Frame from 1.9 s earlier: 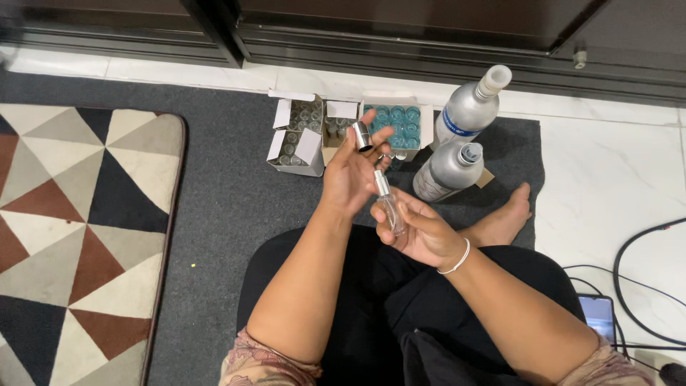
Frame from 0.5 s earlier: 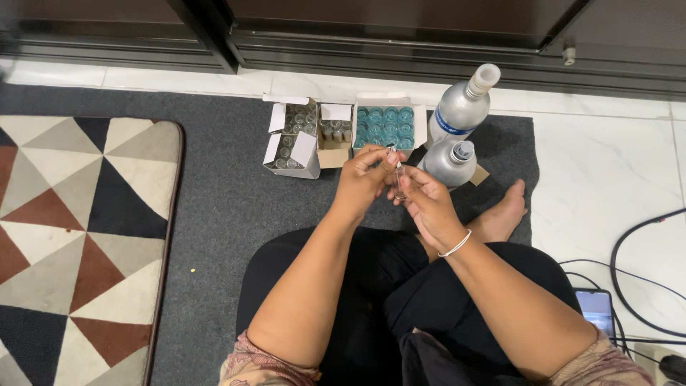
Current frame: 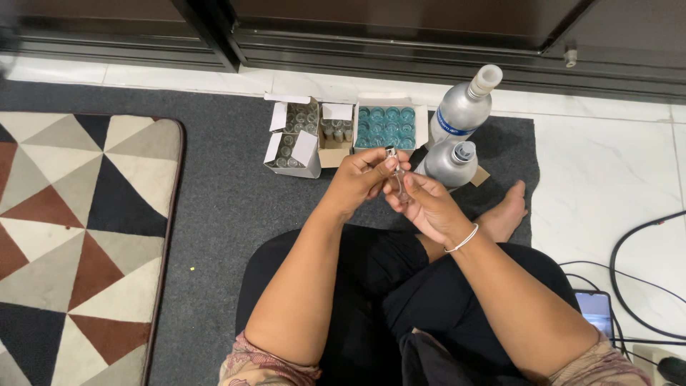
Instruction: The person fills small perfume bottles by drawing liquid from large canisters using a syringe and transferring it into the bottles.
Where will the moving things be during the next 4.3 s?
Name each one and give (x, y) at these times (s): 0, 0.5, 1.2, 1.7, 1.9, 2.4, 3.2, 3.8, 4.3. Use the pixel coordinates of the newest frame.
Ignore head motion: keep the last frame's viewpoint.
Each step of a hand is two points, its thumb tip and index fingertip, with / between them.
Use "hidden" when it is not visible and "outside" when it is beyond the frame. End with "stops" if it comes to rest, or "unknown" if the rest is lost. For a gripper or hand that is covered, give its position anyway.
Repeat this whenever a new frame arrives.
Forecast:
small clear glass perfume bottle: (402, 188) (405, 179) (406, 179) (405, 179) (406, 179) (404, 178) (393, 186) (394, 176) (398, 178)
silver spray pump with dip tube: (393, 159) (401, 152) (403, 151) (403, 152) (404, 150) (401, 149) (374, 155) (339, 142) (365, 166)
left hand: (399, 158)/(406, 154) (401, 153)/(401, 144) (393, 157)/(404, 142) (396, 156)/(404, 143) (396, 155)/(402, 141) (395, 160)/(395, 128) (393, 156)/(380, 146) (344, 128)/(335, 139) (352, 142)/(377, 156)
right hand: (405, 176)/(388, 176) (405, 175)/(396, 162) (411, 173)/(398, 163) (410, 173)/(396, 164) (412, 172)/(397, 164) (409, 171)/(395, 163) (395, 178)/(384, 170) (394, 179)/(395, 163) (398, 175)/(407, 152)

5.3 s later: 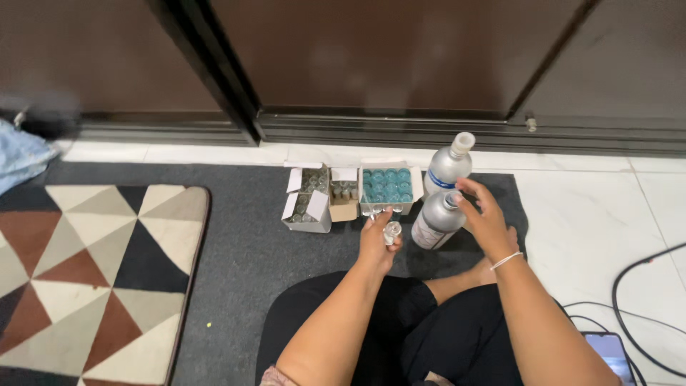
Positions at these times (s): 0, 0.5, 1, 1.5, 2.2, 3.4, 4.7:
small clear glass perfume bottle: (391, 232) (404, 237) stops
silver spray pump with dip tube: (373, 218) (386, 216) (387, 213) (390, 214) stops
clear plastic syringe with long needle: (454, 198) (459, 197) (455, 194) (458, 186) (461, 189) (468, 185) (551, 197)
left hand: (391, 207)/(385, 220) (405, 212)/(400, 225) (405, 212)/(400, 222) (406, 213)/(403, 223) (411, 215)/(406, 226) stops
right hand: (455, 199)/(458, 181) (471, 183)/(456, 182) (452, 190)/(448, 183) (463, 184)/(456, 160) (466, 182)/(456, 181) (481, 178)/(464, 171) (627, 200)/(565, 171)

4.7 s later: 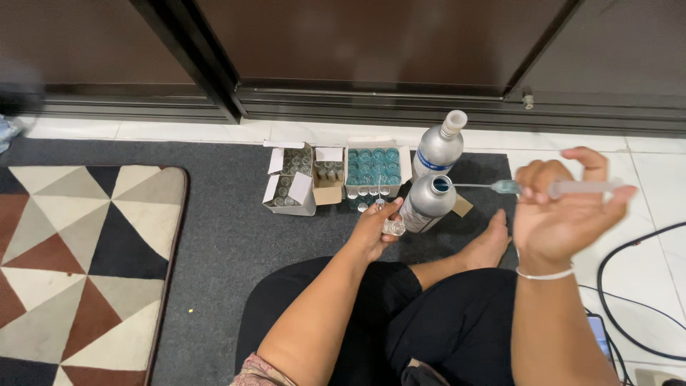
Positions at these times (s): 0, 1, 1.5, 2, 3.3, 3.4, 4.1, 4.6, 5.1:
clear plastic syringe with long needle: (547, 188) (552, 224) (535, 225) (525, 224) (572, 224) (569, 216) (455, 170) (445, 170) (448, 170)
right hand: (632, 195)/(564, 159) (655, 238)/(570, 196) (625, 229)/(561, 193) (597, 223)/(561, 197) (652, 250)/(633, 208) (644, 240)/(626, 199) (464, 168)/(452, 161) (445, 167)/(435, 170) (453, 165)/(442, 163)

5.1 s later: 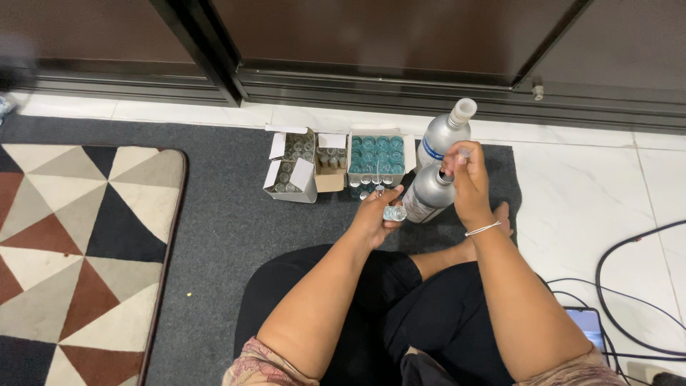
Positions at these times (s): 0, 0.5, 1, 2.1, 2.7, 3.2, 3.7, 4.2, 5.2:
clear plastic syringe with long needle: (458, 161) (460, 161) (468, 159) (523, 169) (609, 225) (552, 220) (541, 218) (531, 217) (584, 205)
right hand: (464, 156)/(452, 153) (468, 156)/(470, 140) (478, 154)/(468, 142) (588, 167)/(535, 135) outside/(645, 252) (658, 240)/(579, 192) (640, 232)/(574, 185) (610, 224)/(576, 190) (660, 223)/(609, 232)

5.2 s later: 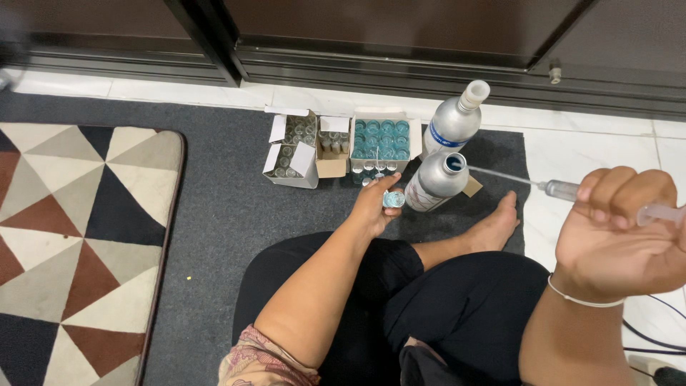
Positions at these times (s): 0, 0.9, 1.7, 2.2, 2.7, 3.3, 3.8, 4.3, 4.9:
clear plastic syringe with long needle: (606, 202) (543, 181) (466, 156) (469, 154) (474, 151) (481, 152) (485, 153) stops
right hand: outside/(631, 231) (577, 192)/(589, 161) (481, 144)/(466, 141) (483, 143)/(467, 145) (492, 140)/(475, 129) (510, 137)/(470, 124) (520, 141)/(473, 124) (530, 143)/(485, 121) (522, 141)/(495, 124)

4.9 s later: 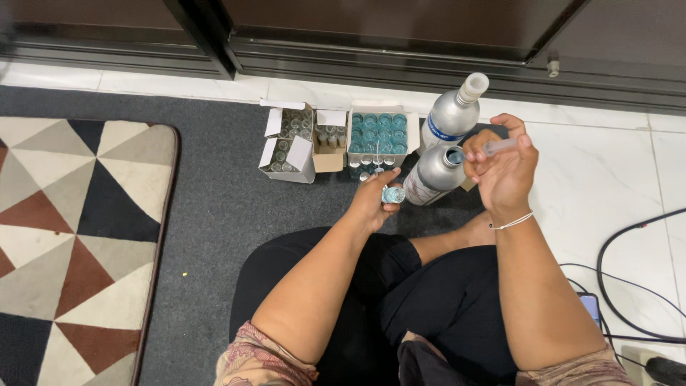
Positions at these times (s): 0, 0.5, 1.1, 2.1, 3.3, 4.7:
clear plastic syringe with long needle: (489, 149) (557, 156) (616, 193) (560, 216) (539, 211) (517, 161)
right hand: (524, 134)/(496, 117) (638, 148)/(576, 125) outside/(630, 218) (671, 233)/(590, 196) (605, 216)/(598, 199) (555, 159)/(545, 144)

